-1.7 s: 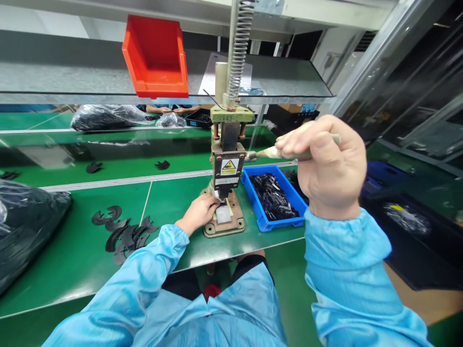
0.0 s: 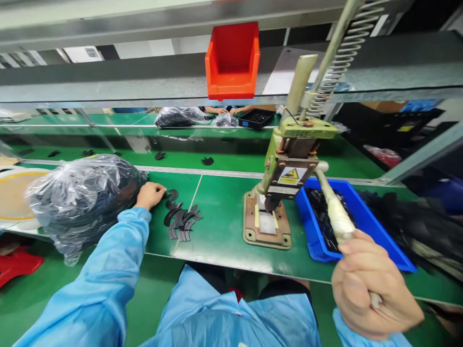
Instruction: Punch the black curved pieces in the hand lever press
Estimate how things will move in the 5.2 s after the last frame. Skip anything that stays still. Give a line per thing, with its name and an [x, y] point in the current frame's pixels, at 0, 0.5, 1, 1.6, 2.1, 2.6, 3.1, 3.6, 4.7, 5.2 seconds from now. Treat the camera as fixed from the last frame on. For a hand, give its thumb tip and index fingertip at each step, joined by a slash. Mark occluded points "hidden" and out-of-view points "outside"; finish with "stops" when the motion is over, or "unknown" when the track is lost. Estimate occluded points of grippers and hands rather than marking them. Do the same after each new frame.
tape-wrapped press lever: [339, 216] [341, 222] [342, 222] [343, 221] [343, 224] [343, 226] [343, 224] [344, 220] [341, 220] [340, 220]
black curved piece: [163, 194] [221, 214] [221, 219] [229, 222] [261, 216] [262, 218] [262, 217] [267, 215] stops
black curved piece: hidden hidden hidden hidden hidden hidden hidden hidden [217, 202] [251, 205]
left hand: [166, 189]/[165, 192] [219, 215]/[219, 216] [216, 224]/[223, 224] [231, 223]/[223, 226] [267, 209]/[256, 210] [265, 212]/[263, 213] [270, 212]/[265, 214] [265, 223]/[263, 226] [218, 207]/[212, 208] [255, 209]/[246, 207]
right hand: [340, 274]/[344, 282] [342, 275]/[347, 287] [344, 274]/[346, 287] [344, 275]/[347, 289] [342, 276]/[347, 290] [343, 279]/[347, 291] [349, 282]/[346, 290] [345, 277]/[348, 285] [351, 272]/[347, 284] [352, 273]/[348, 286]

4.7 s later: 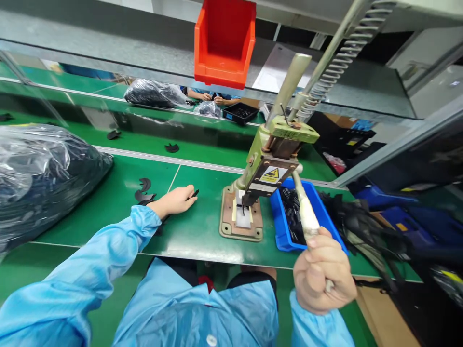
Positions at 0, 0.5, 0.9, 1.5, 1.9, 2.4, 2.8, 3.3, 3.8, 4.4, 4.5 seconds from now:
tape-wrapped press lever: [308, 216] [308, 216] [308, 217] [308, 218] [308, 217] [309, 217] [381, 179] [391, 179] stops
small black plastic clip: hidden hidden hidden hidden hidden hidden hidden [236, 237] [233, 240] [231, 250] [232, 252]
black curved piece: [243, 208] [243, 208] [243, 208] [243, 208] [243, 208] [243, 208] [242, 211] [232, 236] [228, 238] [224, 250] [224, 252]
black curved piece: [195, 194] [230, 198] [234, 198] [235, 199] [235, 199] [234, 202] [234, 206] [220, 228] [218, 233] [223, 240] [221, 239]
left hand: [196, 199]/[190, 199] [233, 202]/[224, 200] [239, 204]/[232, 203] [238, 205]/[230, 206] [239, 206]/[230, 205] [241, 207]/[233, 208] [241, 208]/[231, 211] [230, 230]/[218, 233] [230, 231]/[217, 234] [228, 240]/[218, 238] [229, 240]/[221, 238]
right hand: [312, 261]/[307, 270] [314, 262]/[308, 272] [313, 262]/[309, 273] [316, 264]/[310, 274] [316, 264]/[309, 273] [318, 264]/[310, 274] [408, 216]/[437, 183] [225, 236]/[230, 233] [229, 240]/[227, 237] [229, 253]/[226, 252] [230, 253]/[227, 251]

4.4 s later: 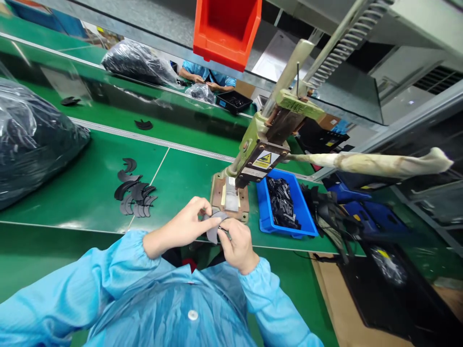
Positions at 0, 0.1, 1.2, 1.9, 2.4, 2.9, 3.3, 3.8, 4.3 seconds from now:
black curved piece: [214, 229] [215, 230] [199, 142] stops
small black plastic clip: hidden hidden hidden [280, 214] [298, 200] [239, 223] [223, 234] [227, 235] [232, 190]
left hand: [221, 219]/[210, 218] [222, 218]/[212, 217] [200, 164]/[200, 162] [208, 155]/[204, 148] [200, 163]/[198, 162] [232, 230]/[242, 218] [221, 238]/[229, 232] [227, 238]/[222, 239] [228, 190]/[228, 188]
right hand: [220, 231]/[217, 230] [221, 231]/[218, 229] [285, 208]/[285, 203] [279, 216]/[280, 212] [295, 204]/[295, 203] [246, 226]/[245, 223] [234, 232]/[229, 231] [229, 233]/[225, 232] unknown

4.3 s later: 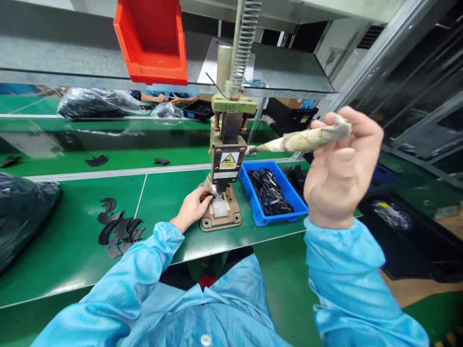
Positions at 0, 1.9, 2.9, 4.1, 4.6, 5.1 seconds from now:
black curved piece: hidden [162, 187] [203, 193] [217, 197] stops
left hand: [211, 197]/[211, 195] [160, 187]/[157, 190] [206, 192]/[200, 199] [198, 215]/[196, 217] [112, 228]/[106, 222] [121, 226]/[106, 225]

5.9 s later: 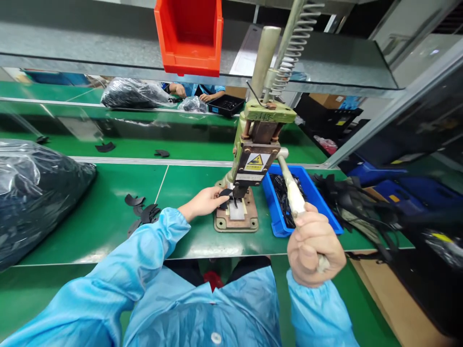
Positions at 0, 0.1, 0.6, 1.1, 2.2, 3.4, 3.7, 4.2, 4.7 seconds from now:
tape-wrapped press lever: [295, 197] [295, 196] [296, 197] [297, 199] [371, 146] stops
black curved piece: [235, 201] [235, 201] [235, 201] [235, 201] [230, 234] [219, 235] [212, 245] [199, 165] [190, 153]
black curved piece: [226, 193] [226, 193] [227, 193] [227, 198] [217, 226] [213, 233] [213, 228] hidden hidden
left hand: [230, 197]/[226, 199] [232, 198]/[228, 199] [231, 197]/[229, 201] [234, 197]/[229, 202] [222, 229]/[215, 242] [217, 221]/[216, 225] [218, 229]/[220, 234] [200, 168]/[199, 171] [207, 179]/[207, 174]
right hand: [303, 242]/[301, 250] [302, 241]/[302, 251] [305, 240]/[301, 249] [306, 241]/[303, 250] [219, 235]/[222, 233] [226, 239]/[222, 235] [225, 242]/[223, 240] [241, 249]/[238, 243] [286, 223]/[283, 219]

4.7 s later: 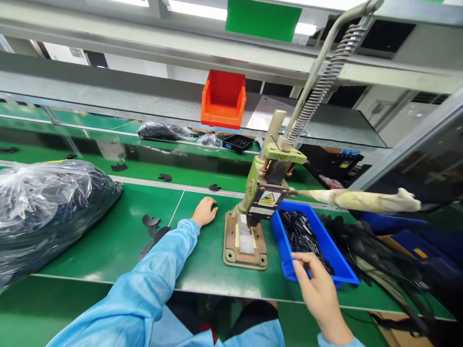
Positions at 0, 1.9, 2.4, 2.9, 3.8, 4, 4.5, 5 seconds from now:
tape-wrapped press lever: [354, 200] [354, 200] [354, 200] [354, 200] [354, 200] [354, 200] [341, 208] [303, 235]
small black plastic clip: hidden hidden hidden [223, 288] [226, 289] [228, 254] [241, 228] [244, 228]
left hand: [216, 208]/[216, 203] [222, 226]/[218, 210] [247, 300]/[253, 288] [226, 299]/[229, 279] [216, 293]/[222, 289] [221, 256]/[225, 256] [236, 232]/[242, 234] [237, 232]/[244, 232]

